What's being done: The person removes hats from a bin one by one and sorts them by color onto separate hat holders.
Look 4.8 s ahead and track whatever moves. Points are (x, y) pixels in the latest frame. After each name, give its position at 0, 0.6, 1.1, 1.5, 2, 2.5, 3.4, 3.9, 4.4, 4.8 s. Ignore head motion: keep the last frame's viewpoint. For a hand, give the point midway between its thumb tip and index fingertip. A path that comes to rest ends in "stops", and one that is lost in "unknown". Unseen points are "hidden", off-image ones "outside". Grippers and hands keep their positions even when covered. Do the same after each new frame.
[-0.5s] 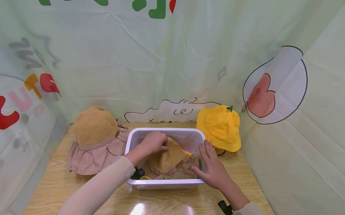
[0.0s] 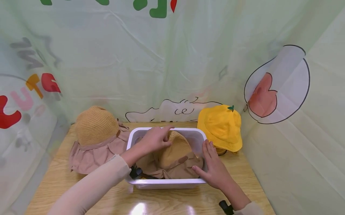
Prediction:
tan straw hat with brown fabric brim: (174, 155) (174, 152) (174, 152) (172, 152) (171, 147) (166, 137) (139, 122) (121, 114) (107, 113) (101, 116)
left hand: (181, 136) (177, 133) (173, 133) (169, 134) (165, 127) (158, 117) (127, 101) (108, 93) (93, 90) (88, 92)

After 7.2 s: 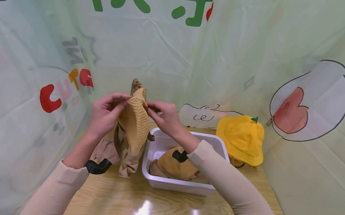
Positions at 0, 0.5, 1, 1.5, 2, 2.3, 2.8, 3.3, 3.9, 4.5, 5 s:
tan straw hat with brown fabric brim: (134, 127) (131, 125) (127, 122) (131, 125) (127, 124) (123, 122) (121, 124) stops
left hand: (137, 100) (131, 100) (126, 96) (128, 106) (120, 111) (115, 106) (113, 107) (112, 108) (113, 108) (113, 109) (130, 117)
right hand: (153, 107) (155, 106) (153, 104) (153, 104) (154, 104) (153, 104) (150, 108) (148, 111) (147, 113) (145, 113) (136, 109)

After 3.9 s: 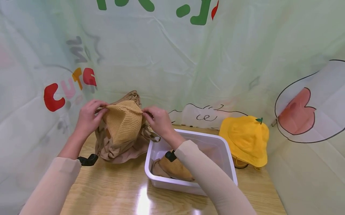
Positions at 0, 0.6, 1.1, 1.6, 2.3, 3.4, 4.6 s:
left hand: (116, 108) (116, 109) (133, 117) (134, 111) (133, 113) (135, 117) (124, 112)
right hand: (150, 112) (148, 112) (139, 109) (137, 107) (135, 107) (136, 112) (135, 111)

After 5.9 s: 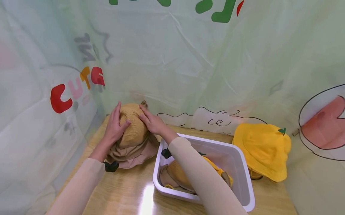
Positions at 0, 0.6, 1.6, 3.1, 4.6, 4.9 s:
left hand: (134, 110) (129, 112) (145, 118) (144, 114) (171, 131) (181, 140)
right hand: (148, 110) (149, 112) (145, 124) (146, 123) (189, 130) (203, 139)

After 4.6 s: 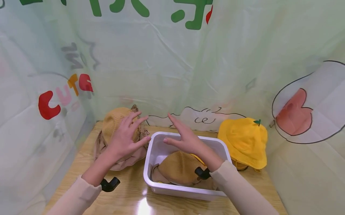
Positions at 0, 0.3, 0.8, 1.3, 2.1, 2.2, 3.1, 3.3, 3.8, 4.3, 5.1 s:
tan straw hat with brown fabric brim: (180, 168) (180, 168) (180, 168) (180, 168) (180, 168) (180, 168) (180, 168) (180, 168) (187, 169) (189, 167) (191, 168)
left hand: (157, 127) (166, 135) (180, 150) (191, 162) (200, 167) (199, 169) (196, 177) (195, 178) (190, 174) (192, 162) (190, 159)
right hand: (174, 126) (186, 133) (202, 145) (213, 159) (220, 163) (220, 164) unknown

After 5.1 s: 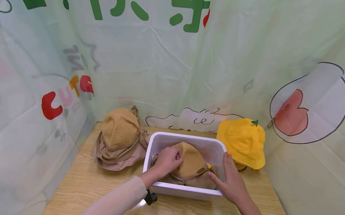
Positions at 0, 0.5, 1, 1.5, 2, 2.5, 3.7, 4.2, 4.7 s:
tan straw hat with brown fabric brim: (187, 164) (189, 160) (190, 157) (189, 147) (181, 149) (175, 142) (154, 128) (141, 118) (131, 110)
left hand: (189, 158) (185, 154) (186, 148) (184, 139) (175, 129) (169, 125) (143, 112) (129, 104) (116, 97)

